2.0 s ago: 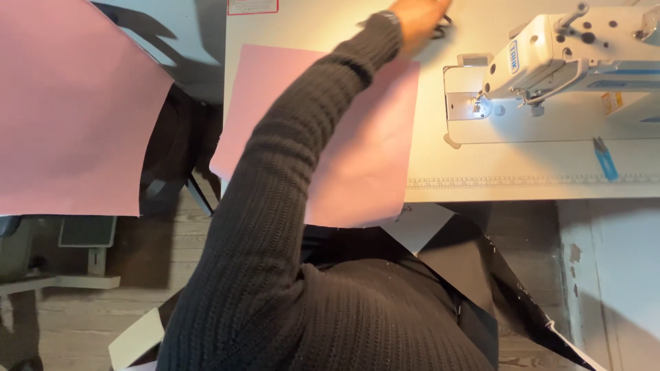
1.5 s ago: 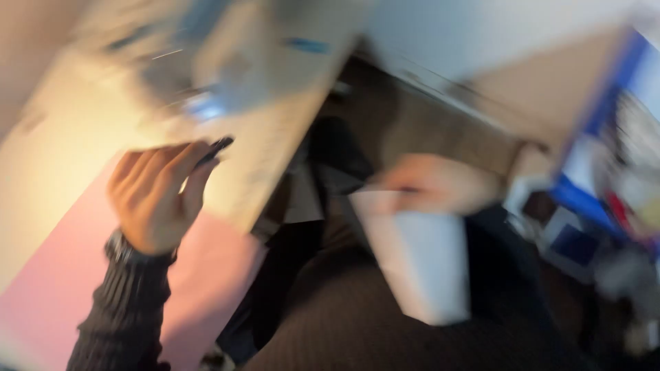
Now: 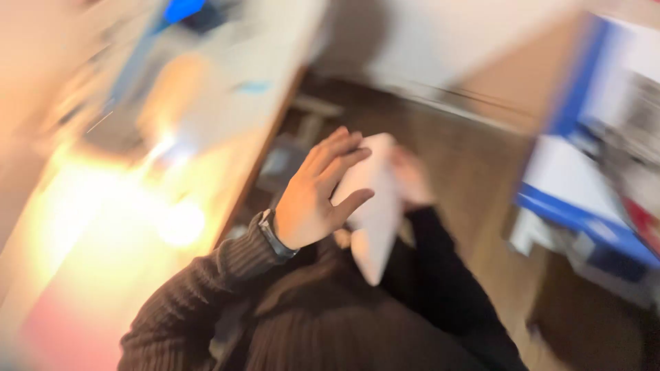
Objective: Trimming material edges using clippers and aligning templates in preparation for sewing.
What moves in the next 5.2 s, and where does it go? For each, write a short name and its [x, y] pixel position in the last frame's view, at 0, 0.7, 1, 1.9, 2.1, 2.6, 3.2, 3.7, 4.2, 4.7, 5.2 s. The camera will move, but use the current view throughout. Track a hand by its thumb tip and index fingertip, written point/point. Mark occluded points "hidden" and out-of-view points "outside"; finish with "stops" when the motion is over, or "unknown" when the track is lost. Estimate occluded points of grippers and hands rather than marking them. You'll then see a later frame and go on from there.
pink fabric square: [88, 304] [47, 301] [30, 301] outside outside [22, 321] [19, 335] [26, 321] [35, 311] [19, 323] [7, 317]
long white and black fabric strip: [373, 206] [332, 182] [314, 171] [272, 225] [265, 236] [264, 261] [250, 238] [245, 236] [250, 239] [255, 255] [223, 248]
left hand: [362, 188]/[355, 143] [66, 288]/[26, 289] [82, 329]/[36, 337] [133, 326]/[84, 332] [129, 327]/[101, 318] [136, 256]/[95, 255] [186, 249]/[129, 240] [198, 251]/[128, 240] [209, 248]/[134, 234] [207, 260]/[126, 249] [207, 262]/[126, 251]

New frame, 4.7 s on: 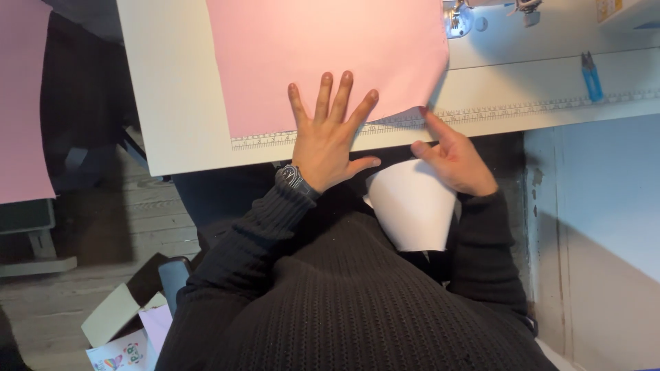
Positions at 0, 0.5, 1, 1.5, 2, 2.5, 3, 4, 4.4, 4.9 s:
pink fabric square: [330, 46] [337, 35] [339, 31] [337, 52] stops
long white and black fabric strip: [415, 208] [403, 175] [420, 181] [377, 178] [343, 224] [364, 195] [368, 182] [368, 182] [370, 183] [373, 205]
left hand: [380, 166]/[374, 89] [382, 168]/[375, 92] [380, 165]/[374, 92] [368, 216]/[363, 216] [346, 263]/[360, 227] [371, 283]/[375, 234] [371, 269]/[372, 235] [371, 272]/[365, 236] [373, 273]/[370, 231] [333, 199]/[342, 186]
right hand: [419, 145]/[423, 109] [439, 101]/[429, 119] [467, 111]/[470, 100] [331, 266]/[324, 246] [337, 284]/[366, 270] [355, 280]/[354, 274] [351, 274]/[354, 265] [348, 307]/[357, 278] [349, 308]/[362, 276] [420, 143]/[415, 151]

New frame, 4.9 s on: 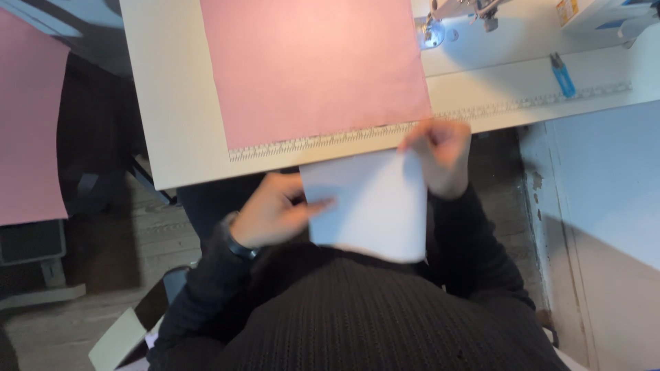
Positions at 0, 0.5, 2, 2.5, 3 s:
long white and black fabric strip: [366, 206] [143, 122] [351, 80] [353, 86] [354, 87]
left hand: [327, 201]/[336, 190] outside/[20, 94] unknown
right hand: [406, 144]/[405, 154] [343, 175]/[324, 145] [388, 149]/[378, 152] [389, 161]/[381, 168] [392, 160]/[381, 162]

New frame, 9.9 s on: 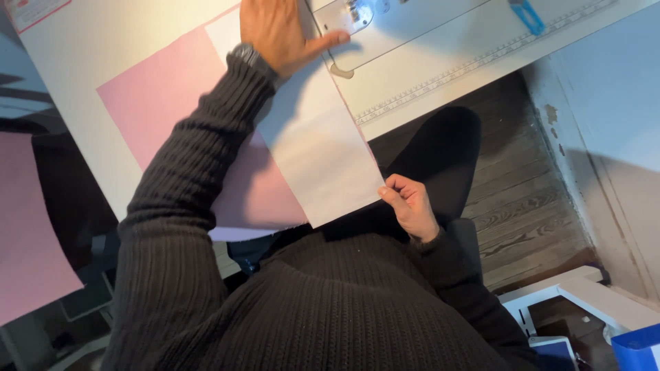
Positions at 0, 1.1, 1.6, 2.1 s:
pink fabric square: [196, 103] [195, 103] [195, 101] [235, 125]
long white and black fabric strip: [307, 129] [312, 122] [312, 119] [310, 111]
left hand: [343, 41]/outside [336, 12]/[309, 10] unknown

